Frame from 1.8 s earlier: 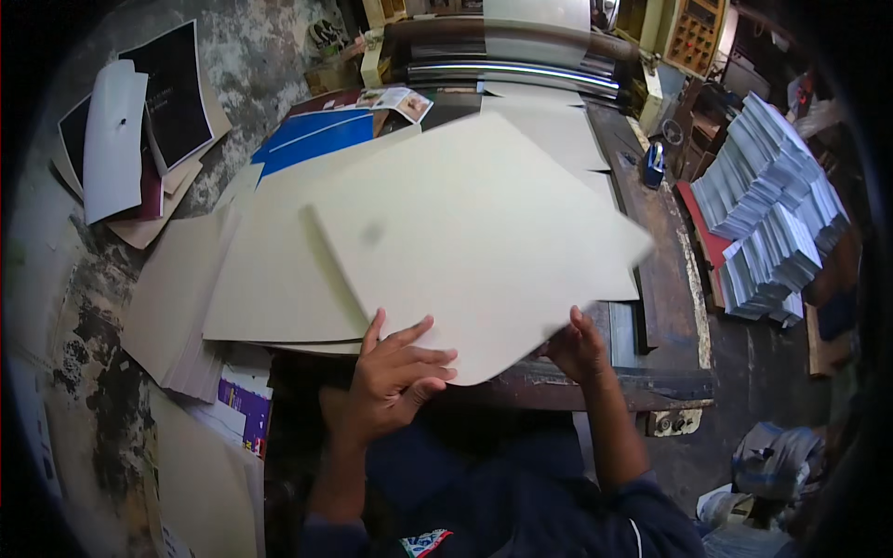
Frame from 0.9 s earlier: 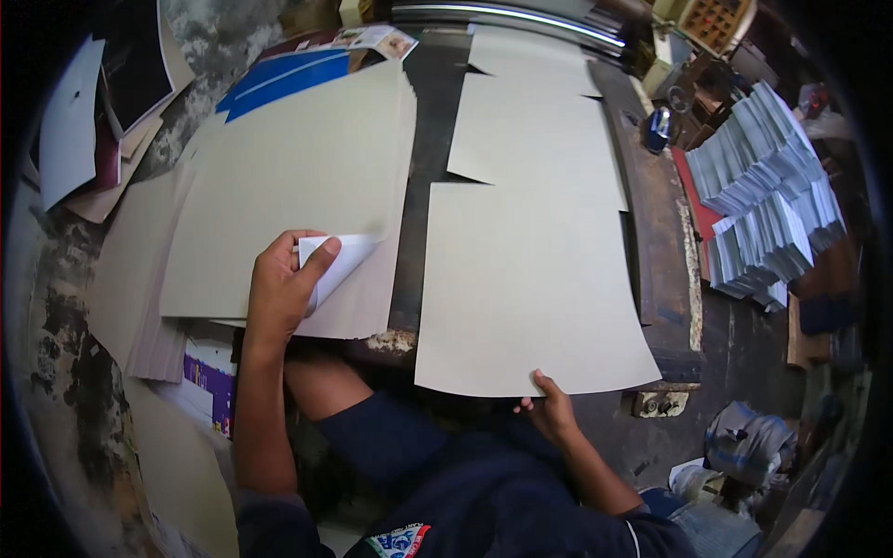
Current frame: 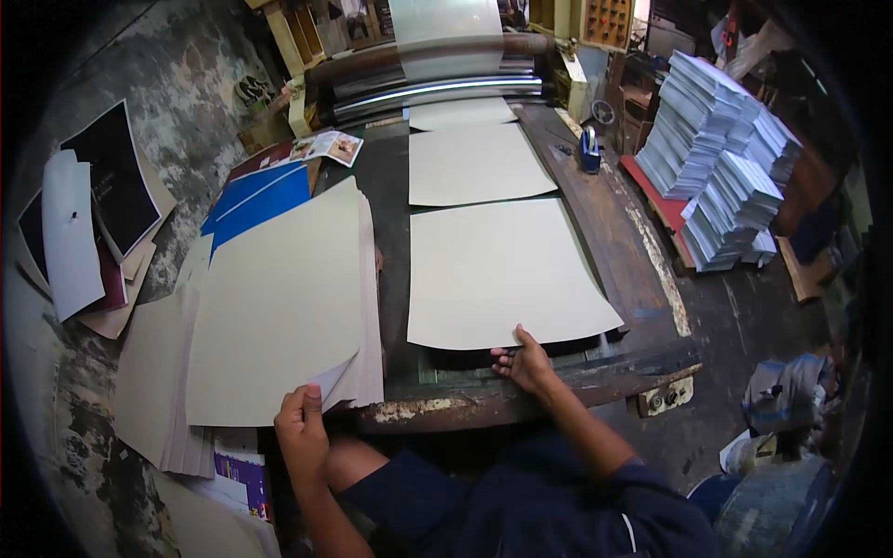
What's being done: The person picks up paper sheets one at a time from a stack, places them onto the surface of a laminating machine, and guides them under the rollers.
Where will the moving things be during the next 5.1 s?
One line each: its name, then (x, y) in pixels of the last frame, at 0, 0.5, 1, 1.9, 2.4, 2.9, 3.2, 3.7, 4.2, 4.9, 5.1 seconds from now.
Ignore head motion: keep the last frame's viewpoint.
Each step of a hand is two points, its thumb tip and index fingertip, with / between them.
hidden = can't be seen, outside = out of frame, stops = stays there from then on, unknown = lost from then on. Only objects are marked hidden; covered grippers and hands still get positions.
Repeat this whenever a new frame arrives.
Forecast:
cream paper sheet: (500, 271) (498, 233) (447, 131) stops
cream paper sheet: (282, 304) (256, 297) (421, 299) (503, 298) (502, 261) (481, 201) stops
cream paper sheet: hidden hidden (231, 338) (274, 310) (275, 307) (416, 297) (492, 322) (508, 348) (492, 304) (500, 232) (500, 232)
cream paper sheet: hidden hidden hidden hidden hidden (285, 307) (285, 307) (285, 307) (275, 313) (402, 300) (460, 302)
left hand: (312, 385)/(317, 393) (269, 385)/(294, 375) (416, 452)/(400, 414) (323, 397)/(326, 386) (277, 385)/(298, 382) (410, 449)/(401, 429) (363, 406)/(341, 376) (349, 402)/(336, 384) (343, 411)/(336, 395) (401, 461)/(400, 452) (452, 544)/(472, 469)
right hand: (521, 324)/(500, 337) (511, 285)/(498, 292) (514, 353)/(499, 358) (519, 369)/(497, 379) (513, 321)/(495, 328) (525, 348)/(494, 343) (529, 394)/(515, 403) (523, 432)/(504, 444) (523, 368)/(502, 380) (560, 360)/(516, 350) (535, 375)/(520, 378)

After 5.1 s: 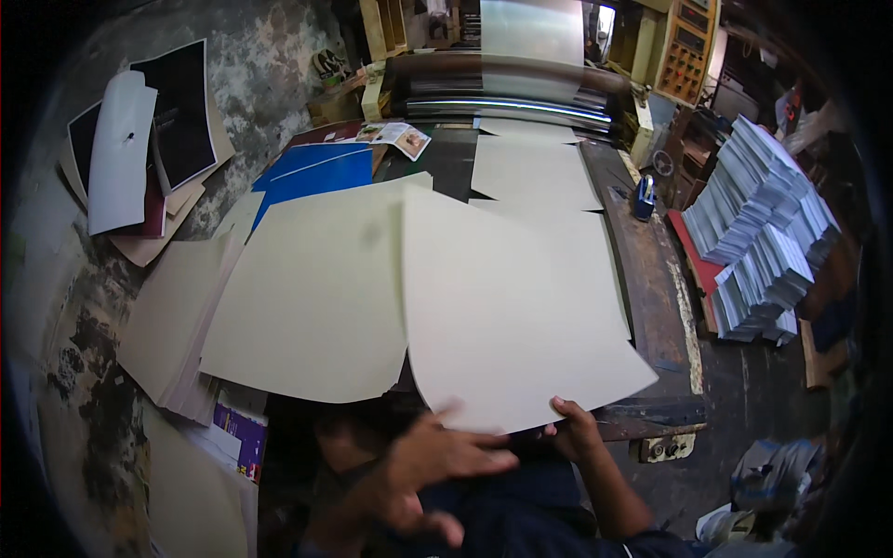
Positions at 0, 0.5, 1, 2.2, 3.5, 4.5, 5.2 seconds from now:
cream paper sheet: (505, 314) (532, 369) (538, 363) (571, 164) stops
cream paper sheet: (314, 293) (314, 293) (314, 293) (352, 276) (527, 314) (542, 281) (521, 153)
cream paper sheet: hidden hidden hidden hidden (335, 275) (339, 267) (534, 353)
left hand: (469, 536)/(501, 467) outside outside (348, 372)/(332, 397) (404, 409)/(384, 361) (322, 361)/(338, 368) (394, 400)/(380, 368)
right hand: (558, 398)/(542, 399) (540, 447)/(526, 455) (546, 437)/(524, 447) outside (523, 398)/(514, 406) (536, 345)/(515, 349) (532, 429)/(518, 434)

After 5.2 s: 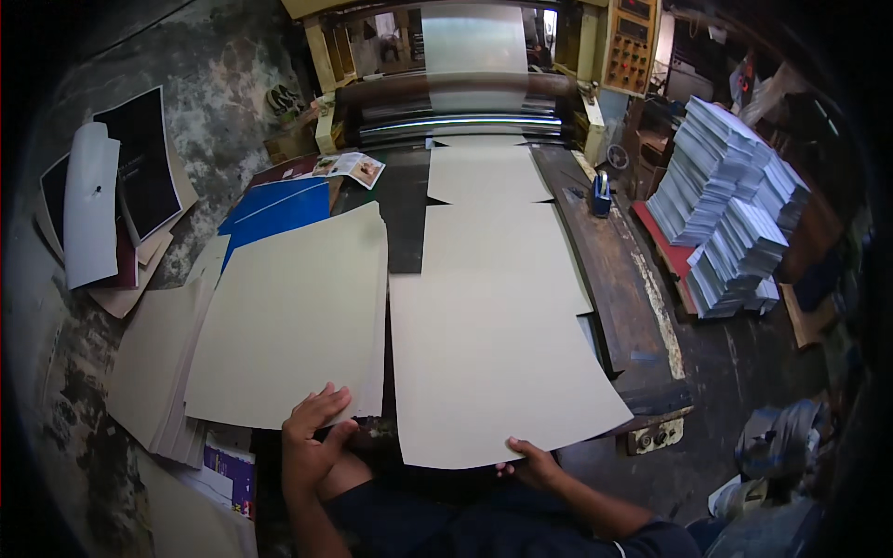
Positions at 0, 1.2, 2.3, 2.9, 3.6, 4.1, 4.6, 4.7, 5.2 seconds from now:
cream paper sheet: (495, 365) (487, 221) stops
cream paper sheet: (293, 318) (352, 310) (505, 395) (477, 364) (511, 250) stops
cream paper sheet: hidden (226, 355) (226, 355) (288, 324) (246, 338) (512, 362) (515, 396) (515, 396) (512, 378)
left hand: (362, 426)/(346, 397) (376, 433)/(380, 429) (350, 415)/(343, 400) (346, 399)/(344, 396) (334, 405)/(343, 400) (390, 469)/(384, 435) (348, 416)/(338, 395) (346, 413)/(338, 395) (327, 393)/(334, 397)
right hand: (510, 439)/(498, 445) (536, 417)/(524, 414) (522, 481)/(505, 485) (534, 446)/(511, 453) (547, 418)/(538, 408) (522, 423)/(508, 421) (519, 473)/(503, 476) (519, 476)/(501, 479) (520, 462)/(501, 468)

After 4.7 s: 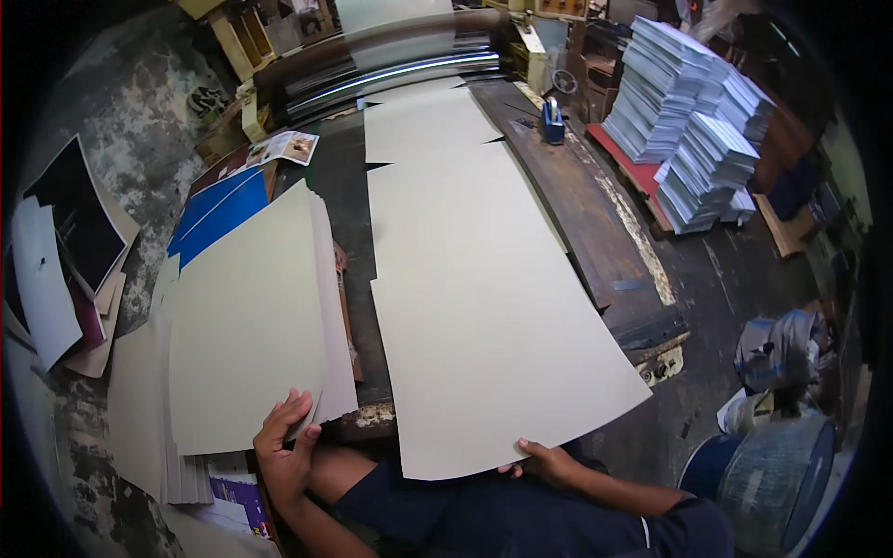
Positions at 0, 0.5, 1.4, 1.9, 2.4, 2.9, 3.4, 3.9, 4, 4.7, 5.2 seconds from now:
cream paper sheet: (495, 365) (479, 351) (336, 160) stops
cream paper sheet: (248, 324) (250, 325) (312, 326) (458, 349) (476, 363) (468, 354) (449, 308) (404, 128) stops
cream paper sheet: hidden hidden (244, 327) (244, 327) (244, 327) (244, 327) (237, 336) (296, 320) (361, 314) (485, 360) (478, 355)
cream paper sheet: hidden hidden hidden hidden hidden hidden hidden (172, 405) (172, 405) (172, 405) (236, 334)
left hand: (319, 422)/(308, 402) (296, 402)/(306, 403) (397, 479)/(390, 467) (358, 440)/(325, 408) (334, 423)/(313, 401) (322, 421)/(312, 402) (286, 403)/(300, 408) (356, 449)/(361, 449) (390, 469)/(386, 461) (329, 417)/(315, 400) (299, 398)/(305, 395)
right hand: (520, 438)/(504, 443) (519, 424)/(501, 432) (540, 369)/(507, 368) (529, 410)/(518, 420) (530, 434)/(514, 439) (527, 421)/(509, 428) (521, 363)/(504, 371) (530, 356)/(500, 345) (540, 361)/(507, 348) (523, 436)/(507, 441) (520, 423)/(501, 432)

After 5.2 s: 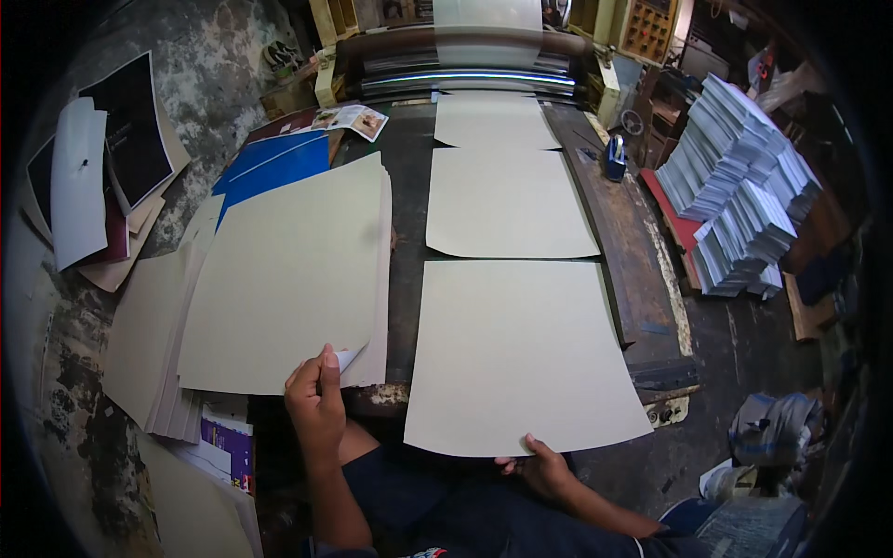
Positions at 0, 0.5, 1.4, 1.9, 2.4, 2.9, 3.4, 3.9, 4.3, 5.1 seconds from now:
cream paper sheet: (516, 354) (541, 311) (537, 137) stops
cream paper sheet: (290, 276) (296, 271) (477, 320) (512, 370) (519, 349) (517, 297) (505, 114) stops
cream paper sheet: hidden hidden (274, 282) (274, 282) (297, 273) (285, 270) (451, 276) (507, 342) (521, 368) (517, 321)
left hand: (332, 357)/(336, 356) (329, 356)/(332, 355) (418, 460)/(407, 414) (350, 377)/(341, 360) (322, 352)/(329, 368) (303, 351)/(313, 345) (414, 441)/(412, 427) (378, 408)/(352, 357) (360, 385)/(345, 358) (344, 356)/(339, 349)
right hand: (529, 432)/(508, 437) (530, 397)/(511, 395) (542, 401)/(528, 396) (535, 446)/(517, 448) (533, 432)/(513, 438) (537, 374)/(520, 380) (560, 380)/(526, 359) (539, 419)/(524, 425) (531, 443)/(512, 447) (541, 394)/(514, 402)

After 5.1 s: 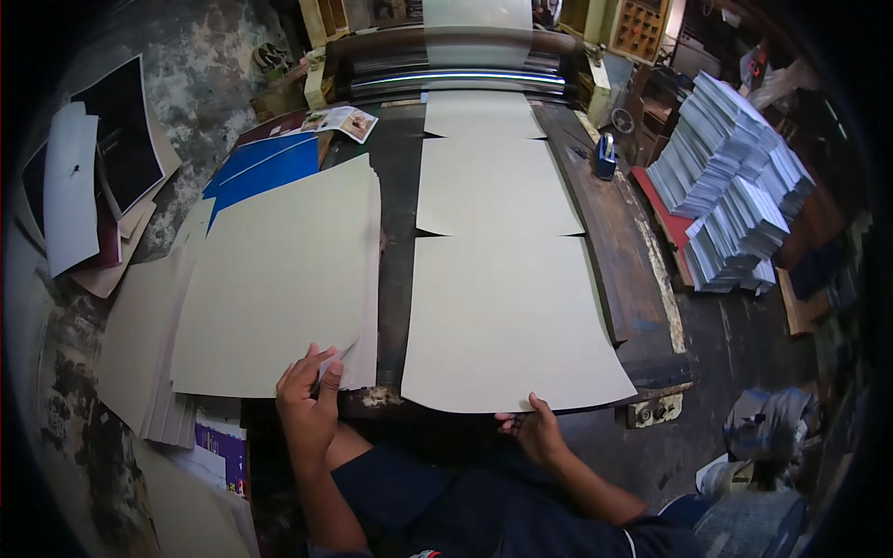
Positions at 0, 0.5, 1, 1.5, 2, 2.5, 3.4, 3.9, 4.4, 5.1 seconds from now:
cream paper sheet: (508, 321) (507, 205) stops
cream paper sheet: (282, 279) (343, 271) (483, 330) (513, 370) (521, 352) (543, 325) (507, 262) (485, 183) stops
cream paper sheet: hidden (278, 280) (278, 280) (278, 280) (295, 270) (361, 249) (298, 268) (314, 256) (488, 321) (496, 306)
left hand: (333, 360)/(329, 353) (368, 405)/(370, 398) (394, 434)/(377, 394) (349, 386)/(337, 363) (315, 354)/(321, 355) (332, 357)/(321, 359) (331, 366)/(328, 359) (356, 392)/(361, 382) (354, 383)/(329, 361) (342, 382)/(334, 365)
right hand: (532, 394)/(506, 403) (545, 378)/(524, 371) (539, 404)/(526, 403) (527, 446)/(511, 448) (521, 430)/(501, 434) (516, 387)/(503, 379) (484, 253)/(498, 232) (504, 298)/(485, 289) (520, 389)/(507, 397) (525, 362)/(509, 371)

